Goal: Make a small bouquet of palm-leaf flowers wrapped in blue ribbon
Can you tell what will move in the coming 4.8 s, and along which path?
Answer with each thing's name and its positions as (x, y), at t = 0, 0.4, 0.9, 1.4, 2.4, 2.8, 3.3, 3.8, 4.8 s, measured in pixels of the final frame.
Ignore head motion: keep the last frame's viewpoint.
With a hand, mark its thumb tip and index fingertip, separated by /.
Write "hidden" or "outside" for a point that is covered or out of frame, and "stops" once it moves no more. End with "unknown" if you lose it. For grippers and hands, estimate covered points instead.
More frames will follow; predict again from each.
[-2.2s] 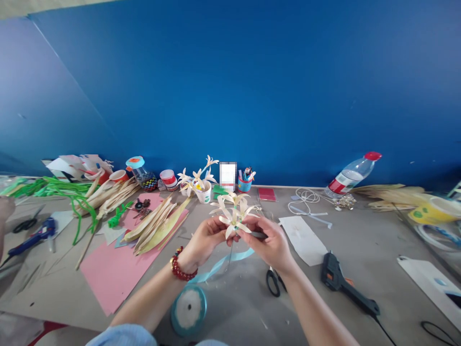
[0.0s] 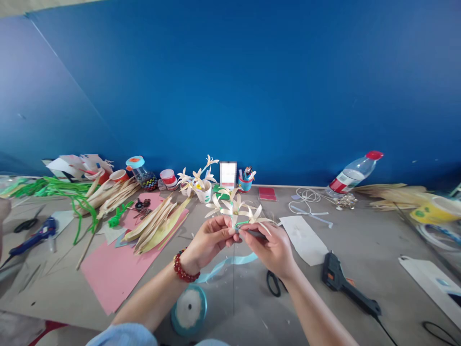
bunch of cream palm-leaf flowers: (237, 212) (238, 213) (238, 213) (235, 212) (236, 217) (232, 220) (230, 222) (231, 225) (240, 217)
light blue ribbon: (229, 261) (227, 257) (230, 261) (228, 248) (232, 260) (237, 254) (231, 264) (230, 266) (234, 252)
left hand: (235, 229)/(232, 232) (237, 230)/(235, 233) (236, 227)/(233, 228) (235, 228)/(232, 229) (234, 234)/(232, 237) (231, 239)/(234, 244) (229, 240)/(232, 247) (228, 247)/(232, 254) (236, 234)/(237, 238)
right hand: (244, 232)/(241, 230) (245, 231)/(241, 239) (244, 231)/(241, 234) (244, 229)/(241, 232) (239, 232)/(236, 240) (238, 238)/(237, 244) (233, 240)/(234, 239) (235, 247)/(238, 246) (242, 230)/(242, 234)

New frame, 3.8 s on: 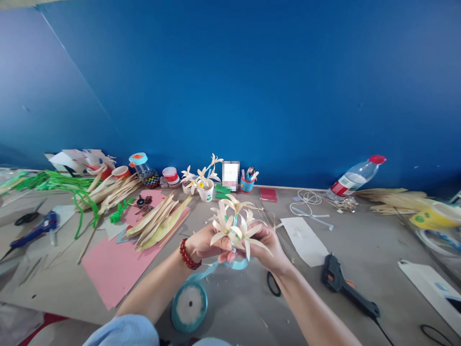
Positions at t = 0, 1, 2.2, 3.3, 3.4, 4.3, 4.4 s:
bunch of cream palm-leaf flowers: (235, 224) (244, 216) (242, 213) (238, 208) stops
light blue ribbon: (233, 264) (238, 250) (238, 259) (239, 258) stops
left hand: (233, 245)/(235, 253) (240, 233)/(240, 237) (238, 228)/(237, 231) (234, 225)/(234, 225) (235, 224)/(233, 225) (231, 228)/(233, 225) (230, 228)/(232, 226)
right hand: (239, 246)/(241, 245) (247, 229)/(246, 233) (245, 226)/(242, 229) (242, 225)/(241, 228) stops

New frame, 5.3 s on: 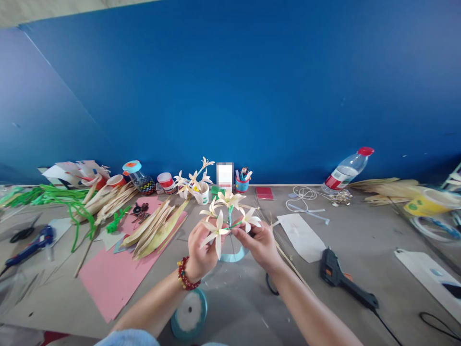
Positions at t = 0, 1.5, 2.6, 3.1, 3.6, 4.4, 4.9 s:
bunch of cream palm-leaf flowers: (228, 217) (231, 209) (232, 214) (234, 210) (237, 210) (239, 217) (240, 214)
right hand: (232, 228)/(236, 238) (234, 224)/(237, 228) (232, 226)/(233, 230) (235, 224)/(236, 228) (235, 224)/(236, 231) (234, 232)/(234, 232) (235, 228)/(233, 227)

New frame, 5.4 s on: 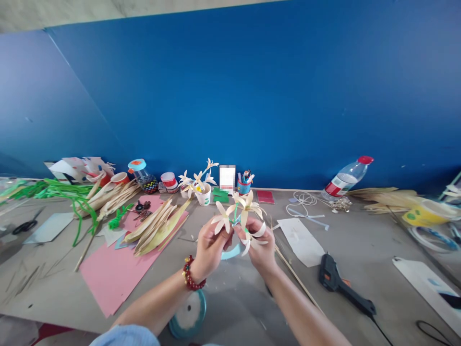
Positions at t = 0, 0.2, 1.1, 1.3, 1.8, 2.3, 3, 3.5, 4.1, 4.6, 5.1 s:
bunch of cream palm-leaf flowers: (240, 215) (238, 216) (232, 224) (230, 225) (227, 230) (224, 231) (225, 232) (227, 229) (229, 232) (231, 243) (230, 245)
light blue ribbon: (231, 254) (233, 254) (237, 269) (236, 269) (234, 269) (229, 257) (233, 267) (232, 267) (230, 270) (226, 278) (222, 283)
black hot glue gun: (338, 283) (338, 283) (338, 283) (338, 283) (338, 283) (338, 283) (337, 280) (346, 280) (338, 274) (334, 270) (334, 270)
left hand: (231, 227)/(232, 235) (230, 230)/(235, 233) (231, 243)/(230, 242) (234, 244)/(234, 248) (232, 245)/(228, 248) (230, 247)/(226, 248) (229, 249)/(229, 254) (228, 247)/(228, 250) (227, 251)/(229, 255) (224, 259)/(227, 270) (222, 265)/(227, 276)
right hand: (234, 229)/(235, 225) (237, 229)/(236, 228) (236, 239)/(237, 245) (236, 241)/(237, 247) (235, 244)/(234, 249) (237, 252)/(236, 259) (346, 290)/(342, 276) (350, 292)/(351, 281) (343, 278)/(340, 266) (236, 258)/(232, 258) (235, 263)/(232, 259)

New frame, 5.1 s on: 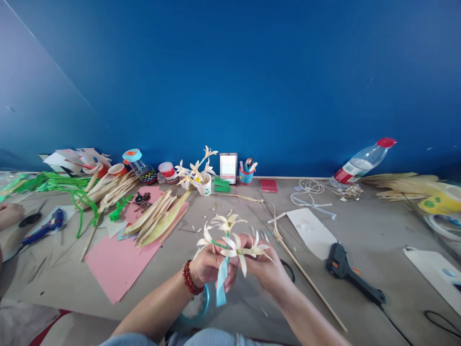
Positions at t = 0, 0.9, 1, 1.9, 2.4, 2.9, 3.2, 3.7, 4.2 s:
bunch of cream palm-leaf flowers: (230, 240) (222, 231) (220, 228) (222, 226) (224, 225) (226, 226) stops
light blue ribbon: (222, 280) (218, 271) (217, 268) (221, 266) stops
black hot glue gun: (346, 270) (346, 270) (343, 266) (355, 265) (368, 264) (307, 264) (259, 264) stops
left hand: (223, 260)/(228, 270) (220, 252)/(221, 261) (219, 250)/(219, 259) (223, 249)/(224, 258) (223, 247)/(225, 255) (222, 247)/(226, 253) (222, 247)/(223, 254) (223, 247)/(224, 252) (223, 247)/(226, 249)
right hand: (235, 261)/(233, 255) (276, 257)/(271, 243) (328, 261)/(325, 248) (355, 274)/(356, 269) (366, 272)/(348, 262) unknown

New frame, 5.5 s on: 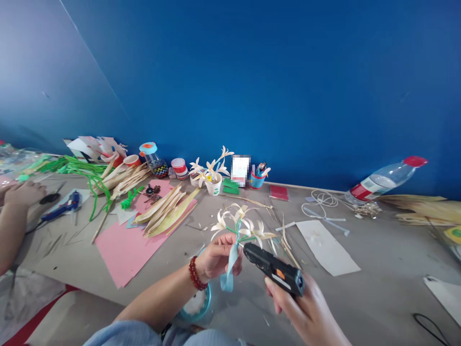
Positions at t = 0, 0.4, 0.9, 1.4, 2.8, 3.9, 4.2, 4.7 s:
bunch of cream palm-leaf flowers: (240, 227) (239, 227) (239, 226) (238, 226) (234, 221) (232, 220) (231, 224) (228, 223)
light blue ribbon: (230, 265) (230, 265) (230, 265) (230, 265) (229, 262) (235, 270) (240, 255) (237, 265)
black hot glue gun: (274, 269) (274, 270) (273, 272) (275, 269) (350, 275) (365, 293) stops
left hand: (233, 249)/(234, 250) (233, 249)/(234, 250) (234, 248)/(234, 250) (233, 247)/(234, 250) (232, 244)/(231, 248) (234, 239)/(229, 241) (233, 240)/(227, 240) (233, 240)/(229, 243)
right hand: (270, 277)/(281, 305) (270, 277)/(283, 308) (269, 278)/(280, 305) (271, 277)/(280, 301) (353, 281)/(353, 274) (250, 250)/(243, 246) (245, 244)/(241, 244) (242, 242)/(238, 248)

